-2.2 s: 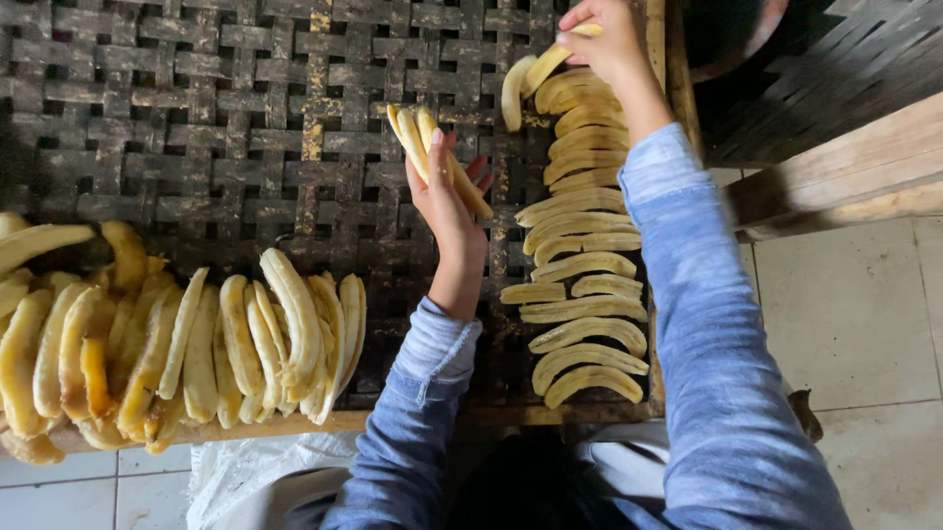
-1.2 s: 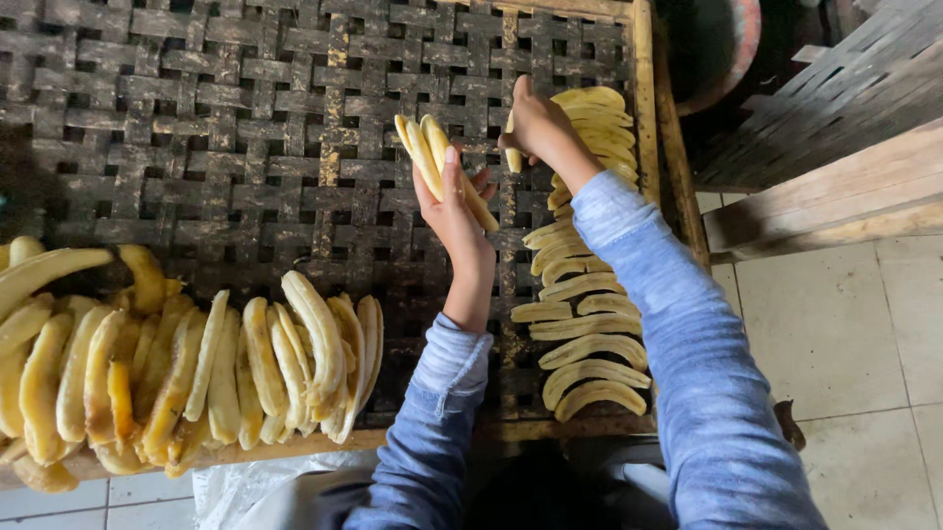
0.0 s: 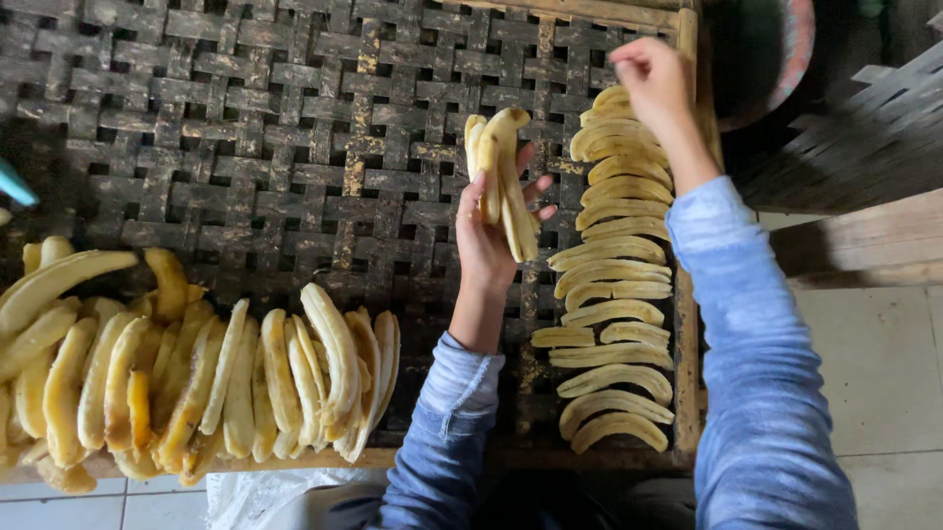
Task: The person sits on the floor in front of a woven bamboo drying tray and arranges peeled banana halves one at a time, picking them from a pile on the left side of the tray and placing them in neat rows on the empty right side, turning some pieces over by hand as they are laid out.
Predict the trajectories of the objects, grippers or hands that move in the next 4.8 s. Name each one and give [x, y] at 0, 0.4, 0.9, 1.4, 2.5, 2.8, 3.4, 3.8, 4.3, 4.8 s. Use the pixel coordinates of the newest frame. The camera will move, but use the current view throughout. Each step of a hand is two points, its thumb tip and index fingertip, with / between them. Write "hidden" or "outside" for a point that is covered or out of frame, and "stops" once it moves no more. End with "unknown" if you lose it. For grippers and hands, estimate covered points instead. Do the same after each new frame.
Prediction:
peeled banana slice: hidden [511, 158] [590, 76] [623, 84] stops
peeled banana slice: hidden hidden hidden hidden hidden hidden [500, 189] [502, 174] [579, 55] [612, 54]
bunch of peeled banana slices: [498, 177] [490, 162] [497, 178] [500, 184] [484, 192] [481, 194] [481, 189] [483, 180] [464, 199] [452, 204]
left hand: [480, 174]/[504, 138] [485, 169]/[466, 131] [492, 172]/[490, 144] [491, 175]/[493, 143] [499, 190]/[454, 160] [498, 194]/[452, 162] [477, 184]/[479, 155] [489, 176]/[487, 156] [477, 183]/[471, 174] [468, 189]/[459, 176]
right hand: [613, 53]/[606, 46] [508, 160]/[509, 151] [590, 74]/[589, 73] [612, 72]/[607, 65] [647, 56]/[642, 51] [647, 55]/[647, 38] [528, 189]/[526, 159] [510, 207]/[522, 198] [588, 39]/[579, 38] [615, 38]/[605, 34]

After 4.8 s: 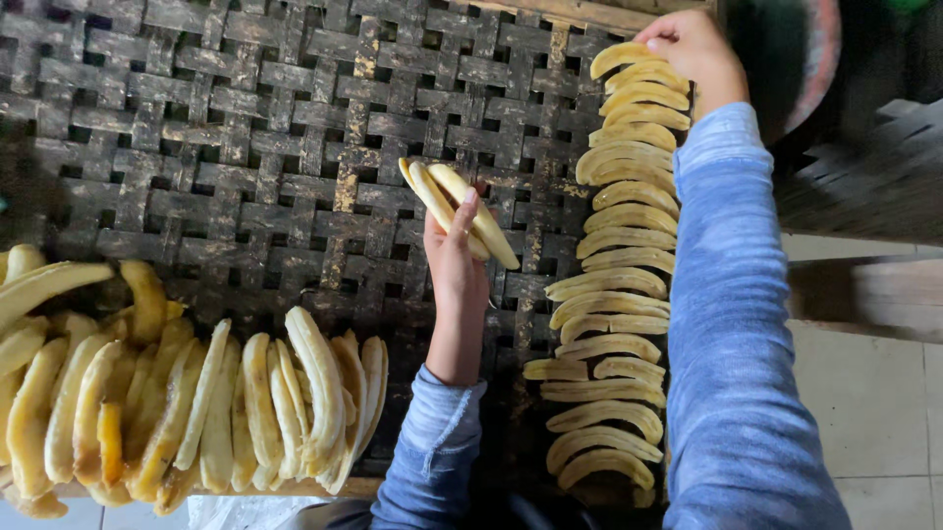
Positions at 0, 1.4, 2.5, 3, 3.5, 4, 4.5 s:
peeled banana slice: [479, 218] [637, 31] [637, 37] [639, 42] hidden hidden hidden
peeled banana slice: hidden hidden hidden hidden [503, 279] [485, 413] [487, 437]
bunch of peeled banana slices: [451, 211] [460, 213] [461, 217] [501, 226] [511, 314] [380, 482] [417, 467]
left hand: [468, 197]/[460, 181] [455, 195]/[467, 164] [453, 197]/[470, 168] [466, 215]/[506, 168] [474, 256]/[484, 246] [372, 370]/[369, 326] [407, 366]/[427, 332]
right hand: [633, 38]/[622, 33] [668, 4]/outside [674, 45]/[675, 20] [541, 214]/[535, 183] [520, 279]/[527, 257] [480, 411]/[470, 397] [464, 366]/[451, 355]

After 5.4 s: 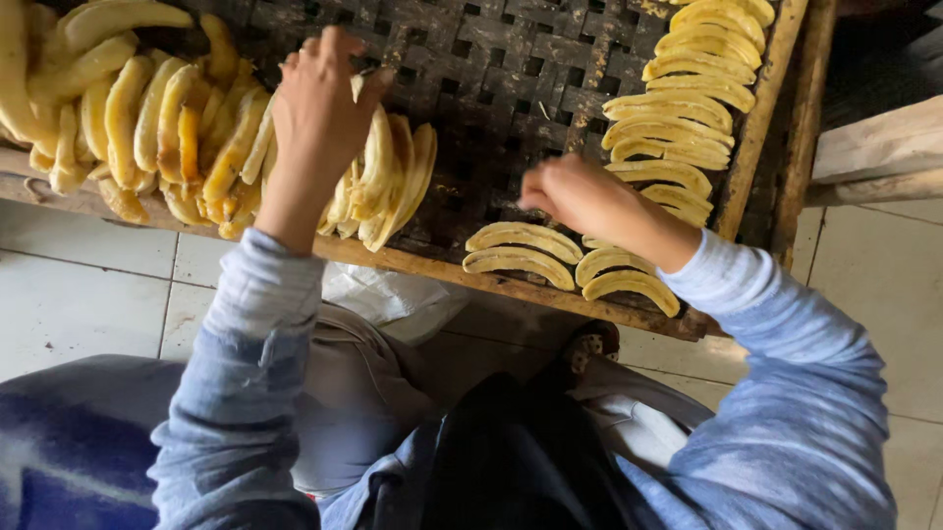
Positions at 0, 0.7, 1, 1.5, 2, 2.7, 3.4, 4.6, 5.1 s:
peeled banana slice: hidden hidden hidden [450, 173] [531, 200] [527, 219] stops
long peeled banana slice: hidden [412, 118] [418, 117] [424, 117] [436, 120] [456, 120] [480, 56] [548, 152] [555, 146]
peeled banana slice: hidden hidden hidden hidden hidden hidden hidden [442, 154] [467, 132]
left hand: [384, 75]/[357, 60] [424, 115]/[395, 69] [418, 151]/[411, 84] [405, 133]/[404, 87] [445, 159]/[417, 108] [460, 139]/[456, 126] [467, 83]/[503, 79] [428, 96]/[405, 94] [493, 108]/[470, 89]
right hand: [517, 205]/[525, 199] [435, 143]/[423, 151] [439, 128]/[420, 157] [464, 145]/[457, 138] [497, 202]/[480, 192] [499, 205]/[497, 194] [515, 60]/[501, 37] [496, 133]/[504, 116] [507, 82]/[503, 61]

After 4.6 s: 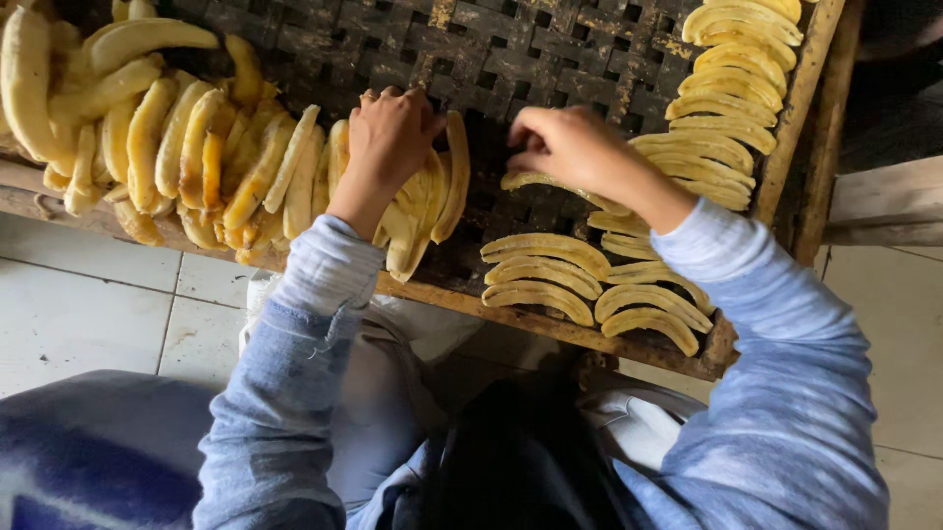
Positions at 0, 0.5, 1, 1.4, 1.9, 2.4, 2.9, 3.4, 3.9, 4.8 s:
peeled banana slice: [455, 177] [482, 157] [520, 104] [561, 150] [564, 145] [564, 145] [564, 145] [564, 145] hidden hidden
peeled banana slice: hidden hidden hidden hidden [428, 176] [444, 138] [562, 117] [565, 128] stops
left hand: [444, 119]/[421, 117] [508, 134]/[486, 114] [489, 83]/[465, 80] [451, 159]/[432, 140] [447, 164]/[444, 135] [433, 98]/[424, 76] [511, 127]/[512, 107] [453, 88]/[467, 71] [367, 117]/[328, 77] [247, 43]/[245, 23]
right hand: [512, 160]/[520, 143] [524, 110]/[520, 89] [524, 106]/[511, 106] [564, 134]/[559, 135] [542, 121]/[541, 115] [457, 131]/[449, 131] [557, 106]/[553, 109] [565, 102]/[557, 89] [415, 139]/[409, 122] [443, 165]/[441, 138]

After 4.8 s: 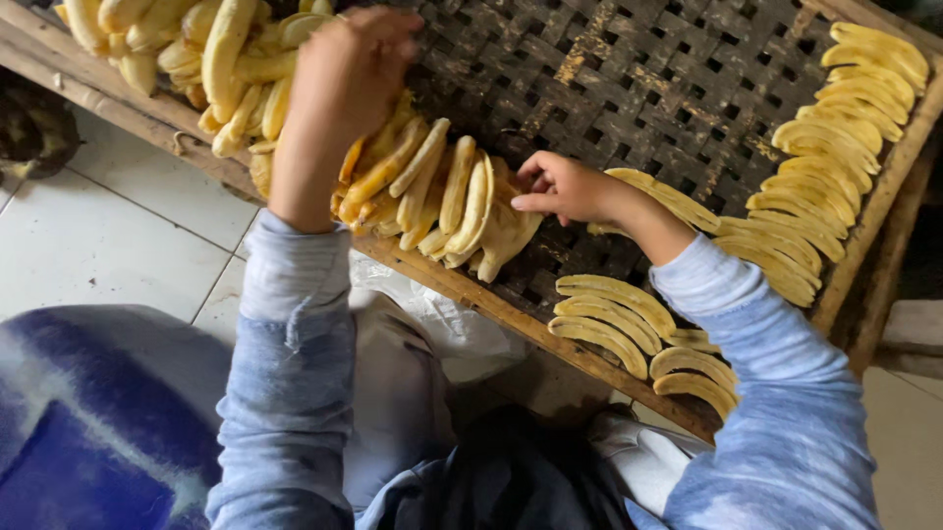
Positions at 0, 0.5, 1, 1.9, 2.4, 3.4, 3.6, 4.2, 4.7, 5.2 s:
long peeled banana slice: [687, 222] [687, 222] [687, 222] [687, 222] [687, 222] hidden hidden [624, 236] [655, 243] [655, 243]
dark yellow banana slice: hidden hidden [378, 125] [570, 147] [641, 205] [599, 280] stops
golden banana slice: hidden hidden hidden hidden [599, 217] [595, 203] [608, 192] [627, 248] [622, 258] [622, 258]
ragged golden banana slice: hidden hidden hidden hidden [581, 213] [571, 205] [561, 212] [536, 231] [545, 214] [553, 216]
left hand: [405, 58]/[409, 42] [405, 120]/[363, 64] [387, 139]/[385, 86] [572, 81]/[587, 97] [586, 170]/[562, 144] [566, 175]/[564, 162] [570, 172]/[573, 161] [522, 162]/[528, 158] [503, 131]/[542, 147] [518, 132]/[555, 153]
right hand: [522, 202]/[523, 179] [530, 179]/[531, 166] [536, 188]/[536, 175] [585, 162]/[599, 113] [645, 219]/[642, 202] [605, 226]/[612, 187] [600, 221]/[602, 186] [614, 239]/[609, 235] [646, 227]/[648, 221] [657, 220]/[658, 214]

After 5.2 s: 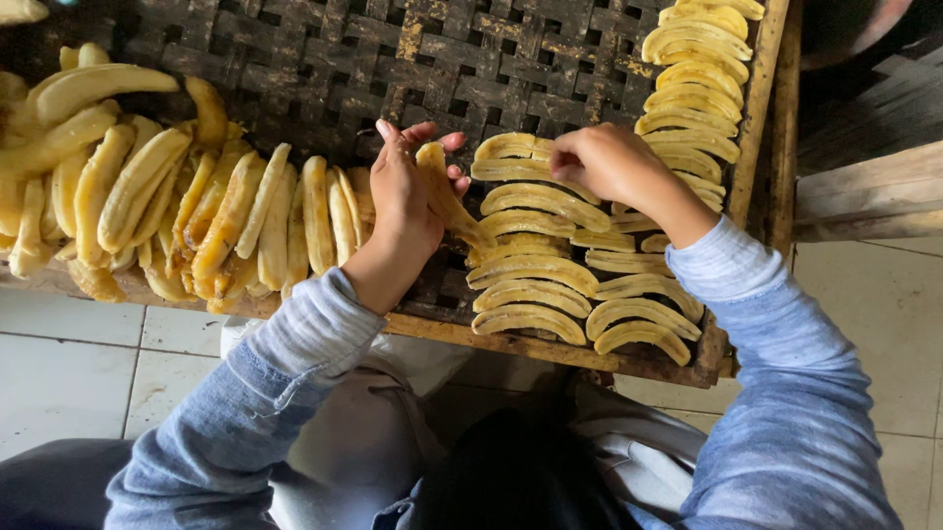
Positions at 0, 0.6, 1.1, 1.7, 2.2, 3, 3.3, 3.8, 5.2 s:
ragged golden banana slice: [448, 199] [460, 185] [477, 127] [222, 136] [195, 170] stops
peeled banana slice: hidden hidden hidden [372, 219] [363, 226] [495, 128] [502, 148] [549, 95] [537, 128]
peeled banana slice: hidden hidden hidden hidden hidden [470, 129] [482, 143] [445, 156] [405, 119]
left hand: [379, 122]/[429, 132] [388, 111]/[442, 120] [430, 101]/[449, 100] [255, 164]/[232, 158] [314, 125]/[307, 109] [450, 122]/[482, 125] [476, 129]/[498, 135] [436, 114]/[450, 134] [400, 93]/[397, 62]
right hand: [556, 166]/[556, 160] [512, 151]/[502, 139] [493, 123]/[492, 89] [366, 204]/[365, 148] [356, 211]/[351, 109] [481, 140]/[464, 101] [501, 150]/[483, 118] [525, 76]/[513, 80] [504, 112]/[492, 133]

